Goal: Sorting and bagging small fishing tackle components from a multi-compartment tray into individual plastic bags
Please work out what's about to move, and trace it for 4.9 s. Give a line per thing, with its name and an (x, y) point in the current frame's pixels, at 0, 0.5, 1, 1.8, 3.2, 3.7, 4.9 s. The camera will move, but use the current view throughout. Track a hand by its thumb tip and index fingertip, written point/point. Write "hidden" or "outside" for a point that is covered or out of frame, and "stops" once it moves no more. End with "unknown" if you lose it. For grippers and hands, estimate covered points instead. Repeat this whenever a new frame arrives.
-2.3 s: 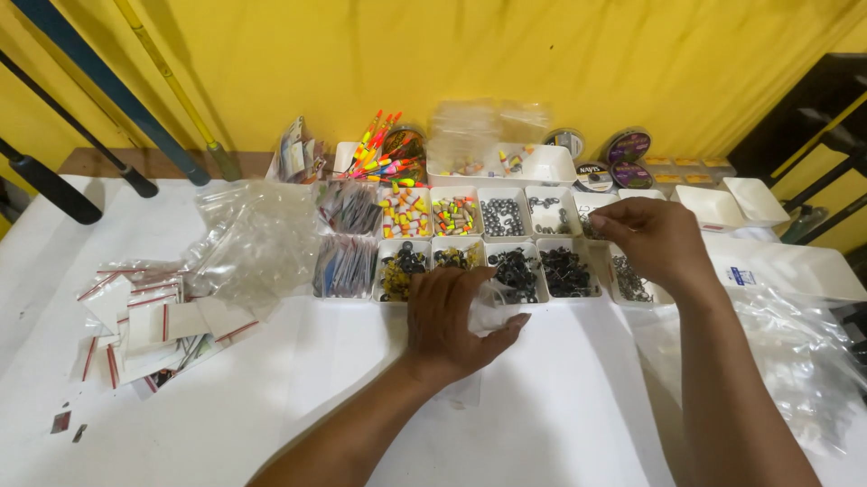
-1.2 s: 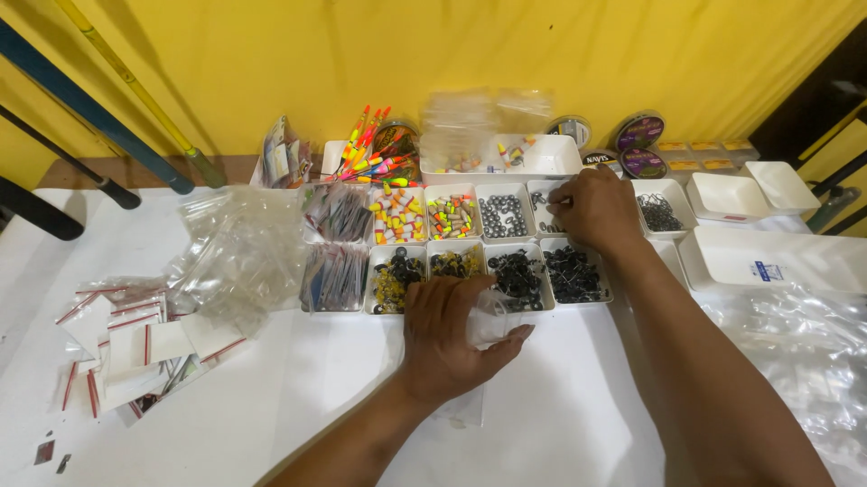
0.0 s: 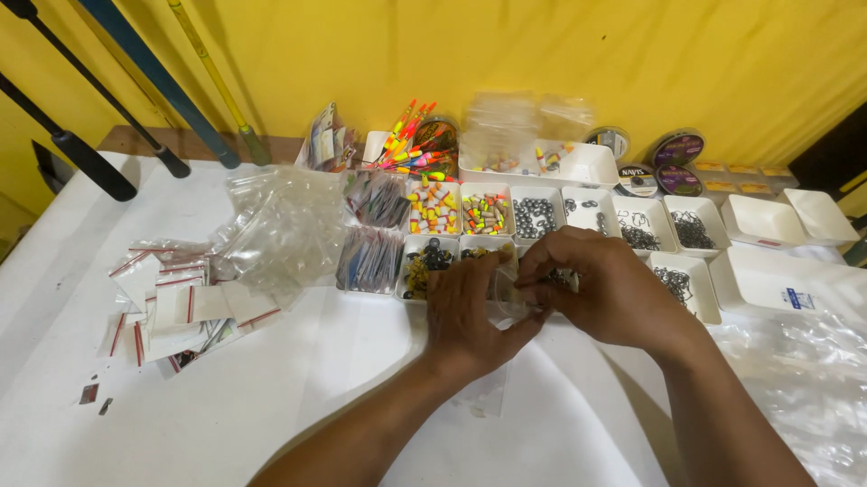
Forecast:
small yellow, white and orange float: hidden hidden (449, 216) (533, 245) hidden hidden hidden
left hand: (539, 316)/(505, 257) (532, 310)/(508, 268) (530, 295)/(489, 258) (535, 305)/(499, 259) (549, 316)/(512, 266) stops
right hand: (537, 294)/(520, 274) (512, 232)/(508, 220) (446, 231)/(440, 216) (553, 245)/(546, 233) (650, 231)/(650, 229) (659, 236)/(656, 230) (651, 208)/(661, 221)

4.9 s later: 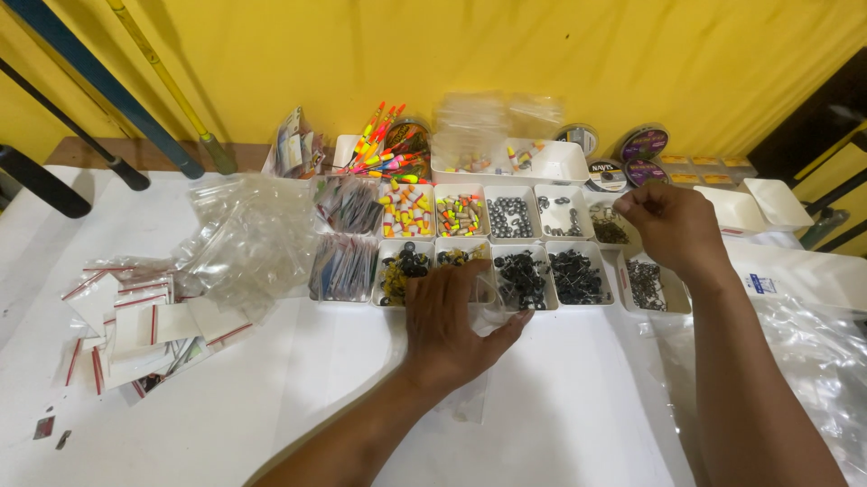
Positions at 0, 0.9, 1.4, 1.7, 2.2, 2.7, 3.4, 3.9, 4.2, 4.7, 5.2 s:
small clear zip bag: (489, 304) (479, 306) (481, 303) (484, 291) (487, 280) (525, 220) (535, 136) stops
small clear zip bag: (463, 403) (463, 403) (463, 403) (463, 403) (463, 403) (463, 403) (463, 403) (463, 403) (463, 403) (462, 394) (472, 368)
small yellow, white and orange float: hidden hidden hidden hidden hidden (526, 240) (527, 161) (529, 159) hidden hidden hidden
left hand: (525, 317)/(486, 265) (515, 315)/(478, 258) (520, 316)/(472, 256) (534, 326)/(475, 254) (455, 262)/(457, 263) (460, 262)/(443, 240) (458, 270)/(446, 257) (460, 269)/(448, 256) (469, 265)/(465, 265) (473, 414)/(500, 348) (491, 358)/(502, 330)
right hand: (620, 202)/(629, 215) (502, 287)/(493, 283) (507, 293)/(506, 285) (514, 299)/(509, 287) (497, 300)/(506, 240) (548, 230)/(551, 218) (557, 147)/(560, 138) (527, 158)/(569, 140) (594, 152)/(621, 144) (591, 195)/(606, 190) (567, 230)/(578, 217)

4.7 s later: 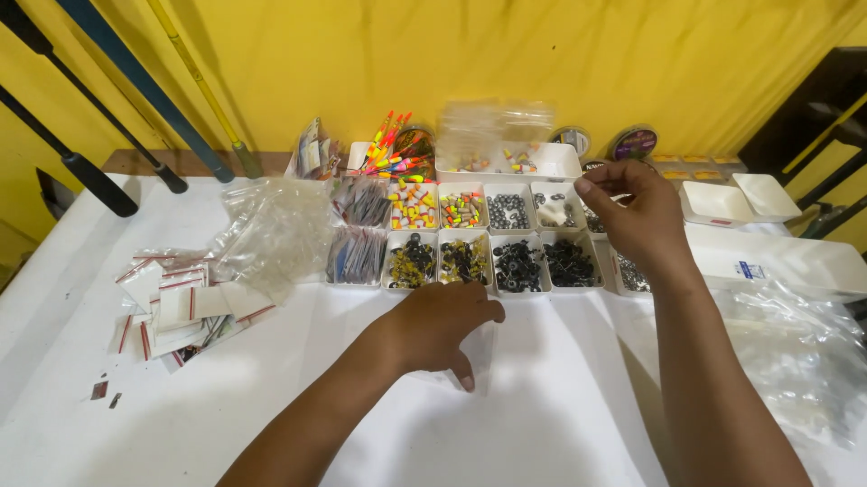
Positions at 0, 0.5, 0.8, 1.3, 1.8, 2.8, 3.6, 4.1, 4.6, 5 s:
small clear zip bag: (461, 363) (469, 339) (504, 263) (478, 247) (488, 257) (492, 267) (504, 286) (506, 278) (502, 295) (506, 308)
left hand: (471, 382)/(496, 324) (487, 332)/(497, 307) (488, 274)/(481, 252) (453, 220)/(432, 230) (524, 285)/(460, 205) (519, 301)/(497, 217) (530, 304)/(518, 245) (490, 280)/(502, 228) (526, 315)/(501, 248) (532, 320)/(504, 284)
right hand: (575, 183)/(590, 180) (554, 215)/(565, 204) (538, 242)/(537, 223) (506, 273)/(511, 257) (515, 254)/(522, 237) (495, 277)/(495, 266) (512, 292)/(502, 296) (517, 286)/(504, 277) (499, 302)/(489, 290) (520, 305)/(509, 301)

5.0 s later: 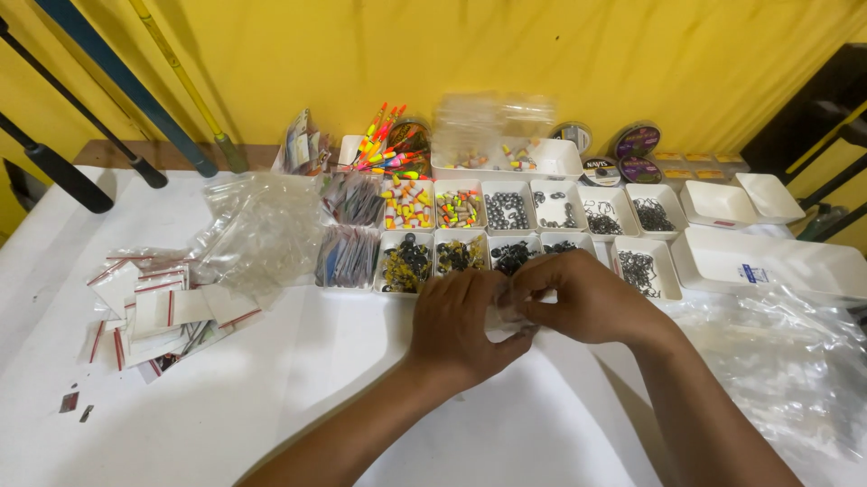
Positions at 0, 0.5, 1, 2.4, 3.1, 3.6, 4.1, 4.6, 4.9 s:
small clear zip bag: (505, 314) (494, 308) (505, 334) (491, 309) (490, 302) (468, 297) (466, 296) (469, 294) (478, 295)
small yellow, white and orange float: hidden hidden hidden hidden hidden hidden (391, 200) (456, 200) (496, 257)
left hand: (532, 327)/(503, 289) (529, 317)/(495, 278) (548, 343)/(511, 304) (534, 320)/(493, 278) (526, 314)/(486, 272) (509, 295)/(464, 265) (504, 293)/(460, 262) (511, 292)/(469, 264) (518, 303)/(474, 259)
right hand: (520, 311)/(508, 306) (591, 230)/(591, 233) (578, 215)/(581, 209) (531, 266)/(524, 267) (508, 291)/(501, 289) (447, 202)/(433, 199) (402, 194)/(392, 195) (467, 204)/(468, 201) (519, 247)/(500, 250)

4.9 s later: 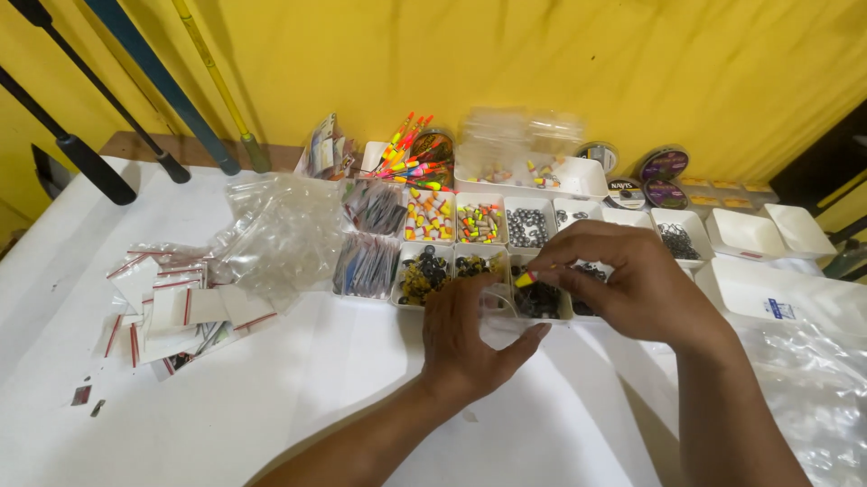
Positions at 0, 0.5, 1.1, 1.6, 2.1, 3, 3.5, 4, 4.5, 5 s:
right hand: (549, 272)/(529, 273) (532, 301)/(525, 289) (644, 246)/(639, 242) (640, 248)/(631, 250) (643, 228)/(644, 233) (634, 217)/(640, 232) (524, 308)/(518, 311) (526, 305)/(518, 298) (638, 252)/(637, 249) (635, 253)/(640, 254)

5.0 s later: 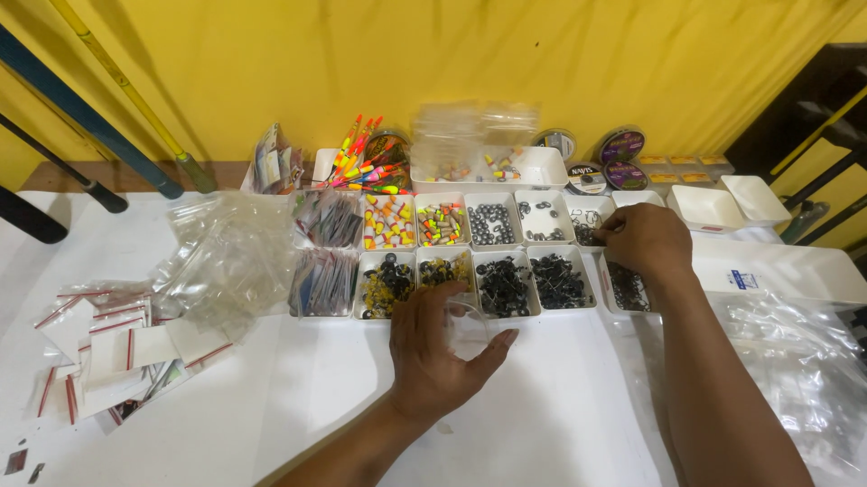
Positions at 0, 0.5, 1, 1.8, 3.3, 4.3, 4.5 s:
right hand: (600, 237)/(604, 237) (605, 212)/(612, 220) (614, 222)/(614, 232) (606, 206)/(615, 207) (593, 230)/(584, 228) (550, 227)/(550, 227) (505, 288)/(501, 298)

